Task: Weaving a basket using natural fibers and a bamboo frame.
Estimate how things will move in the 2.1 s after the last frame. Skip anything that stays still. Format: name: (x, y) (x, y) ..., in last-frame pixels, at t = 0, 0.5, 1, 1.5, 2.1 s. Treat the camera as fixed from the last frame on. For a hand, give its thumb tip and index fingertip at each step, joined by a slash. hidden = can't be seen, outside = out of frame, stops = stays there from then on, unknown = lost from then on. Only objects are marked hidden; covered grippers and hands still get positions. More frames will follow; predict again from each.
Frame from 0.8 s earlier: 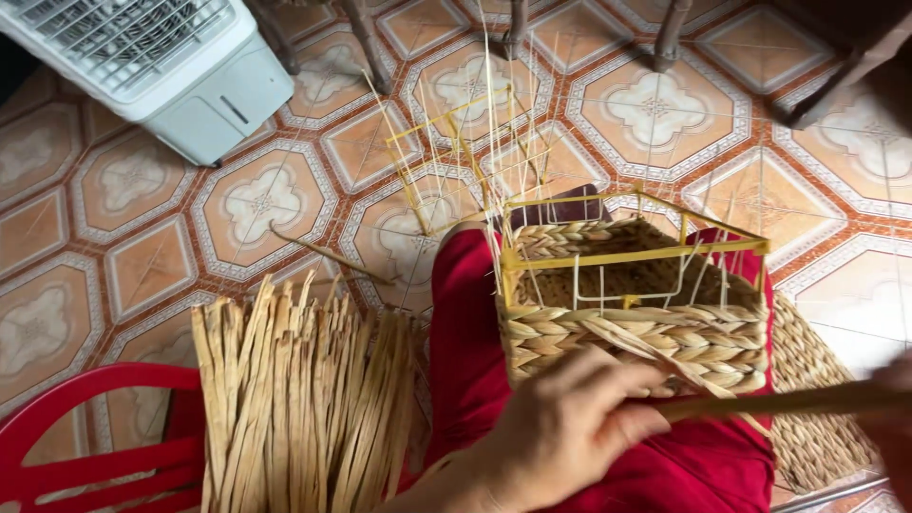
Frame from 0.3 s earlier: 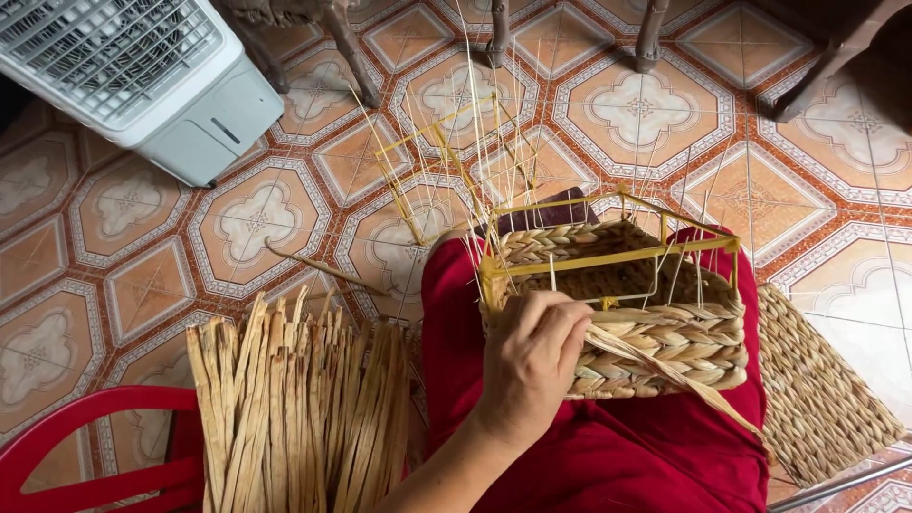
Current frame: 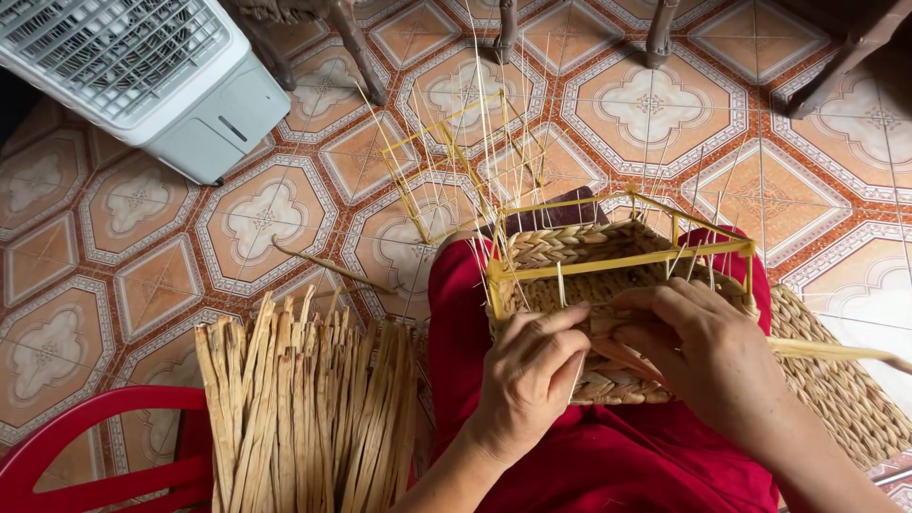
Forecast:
woven basket with yellow frame: (621, 302) (617, 305) (618, 305) (613, 301) (603, 288)
long dried fiber strand: hidden hidden (763, 343) (730, 420) (664, 372)
pale dried fiber strand: (791, 349) (789, 351) (763, 375) (691, 366) (687, 363)
left hand: (589, 347)/(582, 341) (587, 328)/(577, 331) (607, 344)/(598, 312) (593, 358)/(593, 348) (586, 355)/(587, 339)
right hand: (627, 339)/(626, 309) (622, 363)/(635, 334) (701, 418)/(685, 382) (719, 367)/(696, 353) (664, 327)/(639, 300)

